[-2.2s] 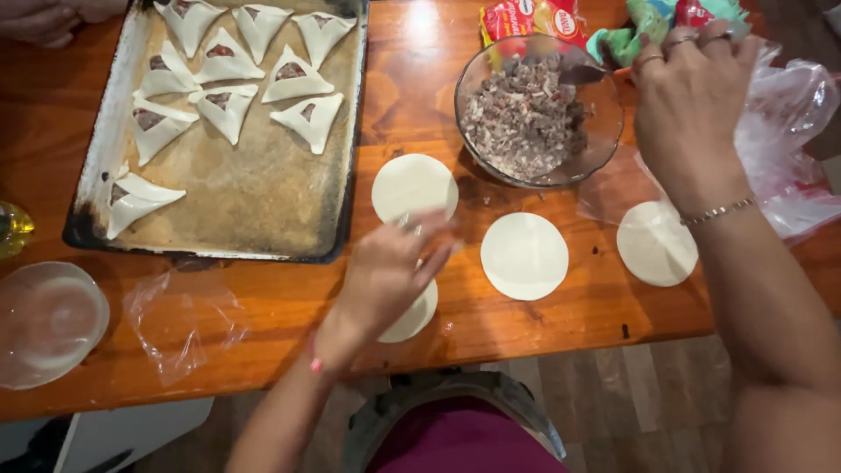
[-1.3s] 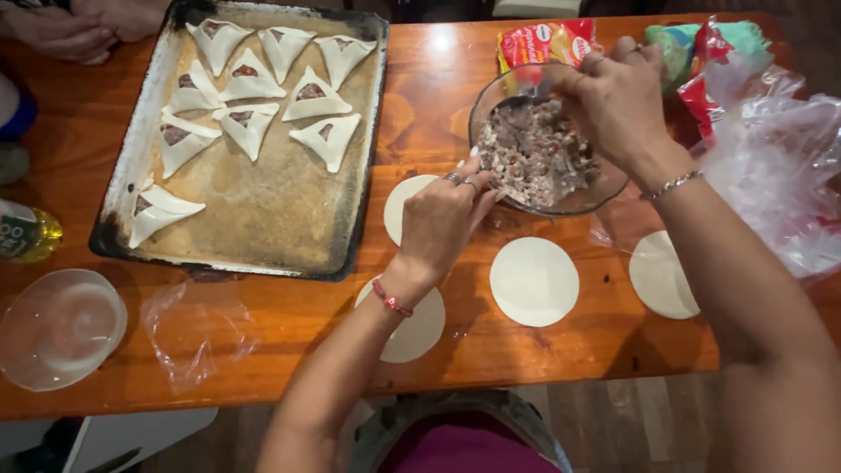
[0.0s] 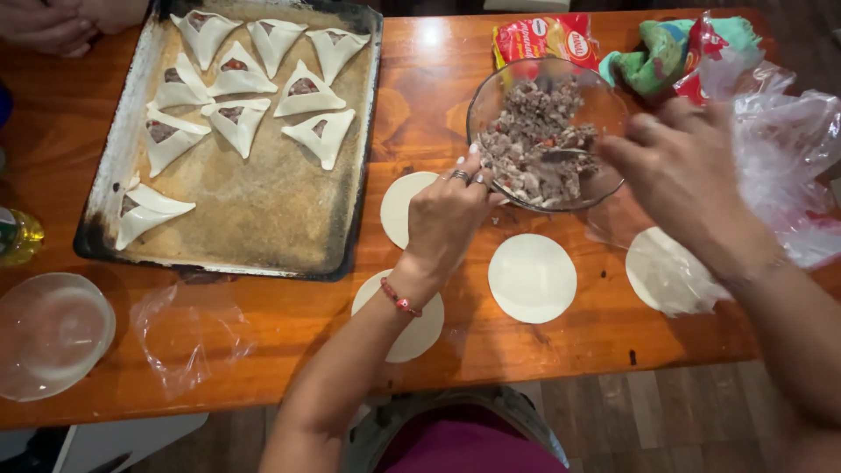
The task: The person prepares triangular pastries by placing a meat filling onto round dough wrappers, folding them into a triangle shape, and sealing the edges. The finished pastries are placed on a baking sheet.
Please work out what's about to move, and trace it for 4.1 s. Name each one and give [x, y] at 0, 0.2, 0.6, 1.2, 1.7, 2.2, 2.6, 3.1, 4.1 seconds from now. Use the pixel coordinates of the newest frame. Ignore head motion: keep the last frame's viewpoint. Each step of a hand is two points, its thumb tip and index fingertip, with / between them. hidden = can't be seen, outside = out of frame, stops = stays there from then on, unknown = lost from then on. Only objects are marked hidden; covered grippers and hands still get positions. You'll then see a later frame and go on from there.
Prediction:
metal spoon with orange handle: [591, 156] [587, 184] [574, 115] [608, 100] [554, 85] [603, 162] [591, 141] [568, 117] [547, 150]
left hand: [508, 190]/[480, 188] [502, 193]/[483, 178] [500, 199]/[490, 170] [497, 200]/[479, 185] [502, 198]/[477, 183] [511, 195]/[480, 187] [504, 198]/[485, 180] [504, 199]/[478, 188] [499, 198]/[488, 176]
right hand: [604, 171]/[600, 147] [613, 177]/[609, 186] [566, 111]/[579, 99] [615, 97]/[619, 102] [550, 79]/[566, 66] [598, 170]/[599, 169] [593, 140]/[609, 150] [590, 119]/[577, 102] [584, 182]/[561, 147]

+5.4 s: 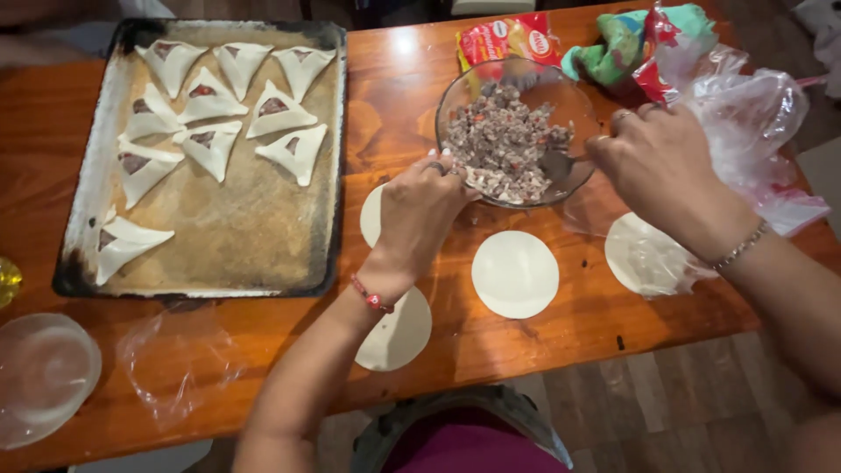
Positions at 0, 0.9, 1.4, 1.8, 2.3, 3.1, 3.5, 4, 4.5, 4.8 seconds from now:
metal spoon with orange handle: [585, 158] [579, 156] [616, 94] [593, 110] [567, 123] [514, 185] [437, 223] [445, 231] [448, 224] [504, 219]
scoop of minced meat filling: hidden hidden hidden hidden hidden [444, 194] [395, 217] [398, 222] [402, 223] [408, 221]
left hand: [475, 196]/[451, 193] [488, 136]/[485, 139] [479, 131]/[471, 138] [452, 131]/[483, 122] [505, 140]/[499, 126] [443, 186]/[451, 173] [402, 225]/[393, 207] [386, 205]/[380, 215] [402, 221]/[416, 210] [408, 224]/[405, 191]
right hand: [607, 152]/[607, 163] [591, 148]/[583, 146] [649, 64]/[641, 78] [621, 81]/[607, 96] [602, 106]/[585, 113] [550, 170]/[547, 170] [451, 222]/[447, 214] [462, 238]/[457, 228] [464, 225]/[462, 217] [532, 224]/[531, 211]

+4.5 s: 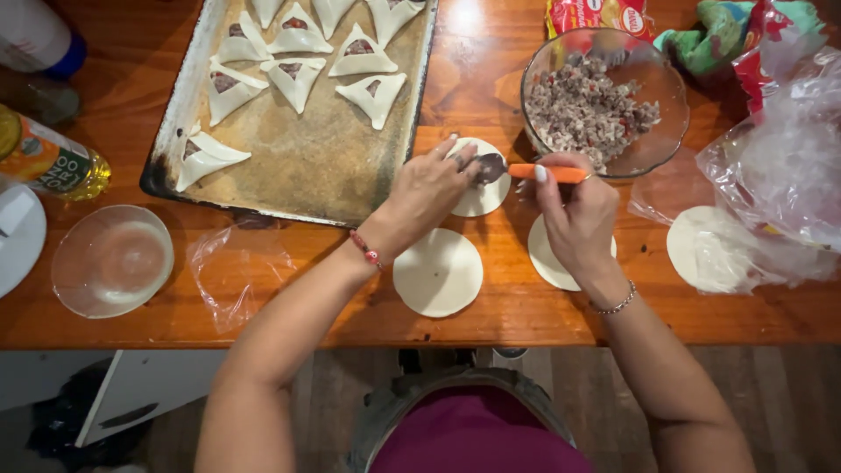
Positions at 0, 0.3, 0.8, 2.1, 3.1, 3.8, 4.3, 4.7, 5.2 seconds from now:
metal spoon with orange handle: [526, 171] [589, 169] [719, 122] [660, 133] [589, 230] [519, 278] [494, 275] [490, 285] [720, 128]
scoop of minced meat filling: hidden hidden hidden hidden [520, 224] [438, 267] [437, 267] [442, 268] [454, 270]
left hand: [468, 172]/[483, 164] [471, 178]/[476, 144] [495, 166]/[483, 154] [568, 151]/[574, 129] [514, 224]/[518, 217] [429, 280]/[434, 261] [427, 287]/[424, 266] [448, 293]/[437, 251] [461, 283]/[464, 262]
right hand: [544, 172]/[540, 166] [619, 176]/[618, 165] [771, 97]/[745, 112] [695, 109]/[678, 126] [633, 224]/[622, 226] [539, 279]/[534, 268] [507, 298]/[502, 284] [506, 315]/[500, 295] [760, 128]/[744, 123]

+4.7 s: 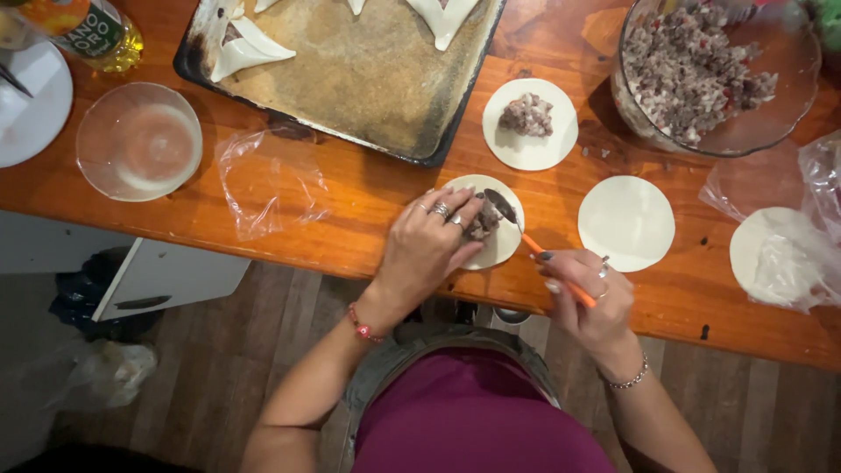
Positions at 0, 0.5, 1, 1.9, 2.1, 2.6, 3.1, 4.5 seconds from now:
metal spoon with orange handle: [534, 246] outside [756, 124] [765, 100] [802, 78] [779, 79] [825, 29] [733, 70]
scoop of minced meat filling: [481, 218] [498, 222] [500, 218] [489, 216] stops
left hand: [481, 247]/[480, 199] [500, 238]/[509, 216] [503, 235]/[511, 214] [671, 110]/[672, 101] [682, 73]/[680, 73] [682, 37]/[673, 26] [709, 15]/[652, 34] [638, 29]/[639, 23]
right hand: [545, 280]/[541, 259] outside [802, 116]/[774, 119] [832, 64]/[793, 102] outside/[828, 83] [779, 86]/[759, 72] outside/[836, 20] [752, 71]/[748, 69]

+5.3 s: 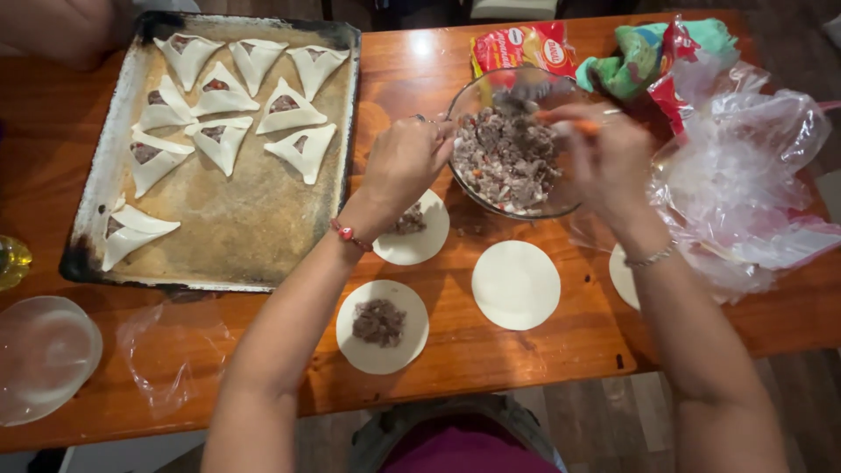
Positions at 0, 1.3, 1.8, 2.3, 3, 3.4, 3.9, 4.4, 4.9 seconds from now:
metal spoon with orange handle: [552, 118] [605, 165] [574, 175] [640, 243] [617, 306] [605, 302] [589, 321] [627, 230] [567, 204]
scoop of minced meat filling: hidden hidden hidden [563, 223] [522, 284] [513, 279] stops
left hand: [452, 137]/[454, 132] [505, 175]/[503, 159] [504, 185]/[509, 168] [560, 215]/[555, 220] [504, 293]/[512, 267] [488, 274]/[493, 262] [491, 279]/[484, 283] [503, 282]/[517, 273] [388, 256]/[390, 228]
right hand: [562, 119]/[545, 120] [643, 145]/[629, 150] [611, 161]/[595, 168] [696, 240]/[676, 244] [656, 312]/[643, 308] [629, 311]/[624, 303] [620, 335]/[611, 322] [660, 247]/[659, 234] [581, 214]/[582, 203]

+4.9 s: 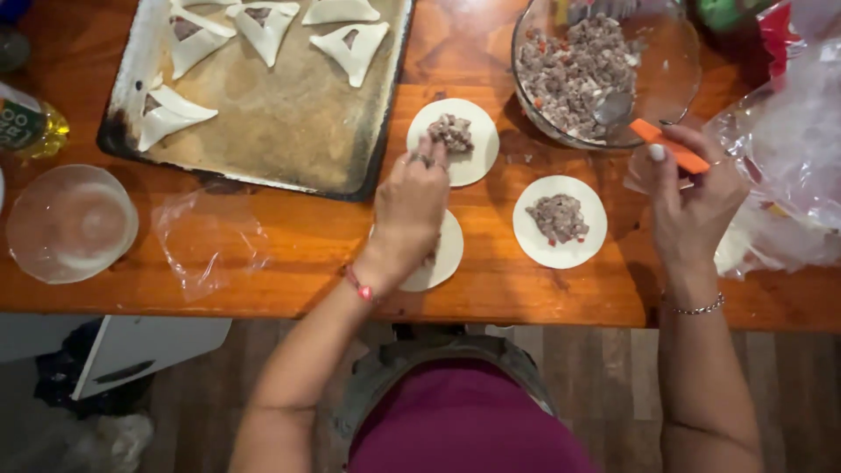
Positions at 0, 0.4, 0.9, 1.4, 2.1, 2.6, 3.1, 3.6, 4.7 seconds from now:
metal spoon with orange handle: [647, 131] [663, 112] [635, 113] [643, 108] [662, 111] [683, 114] [691, 108] [660, 97] [659, 79]
scoop of minced meat filling: [449, 134] [454, 134] [462, 132] [470, 126] stops
left hand: [432, 174]/[439, 143] [439, 162]/[447, 137] [457, 148]/[461, 134] [534, 76]/[535, 89] [535, 66]/[550, 87] [562, 106]/[560, 90] [592, 82]/[559, 85] [542, 67]/[539, 74] [554, 51]/[563, 66]
right hand: [662, 142]/[664, 132] [702, 117]/[692, 112] [684, 105]/[664, 107] [703, 107]/[678, 104] [702, 116]/[690, 112] [728, 116]/[714, 112] [746, 114]/[731, 112] [698, 92]/[688, 96] [713, 73]/[703, 77]

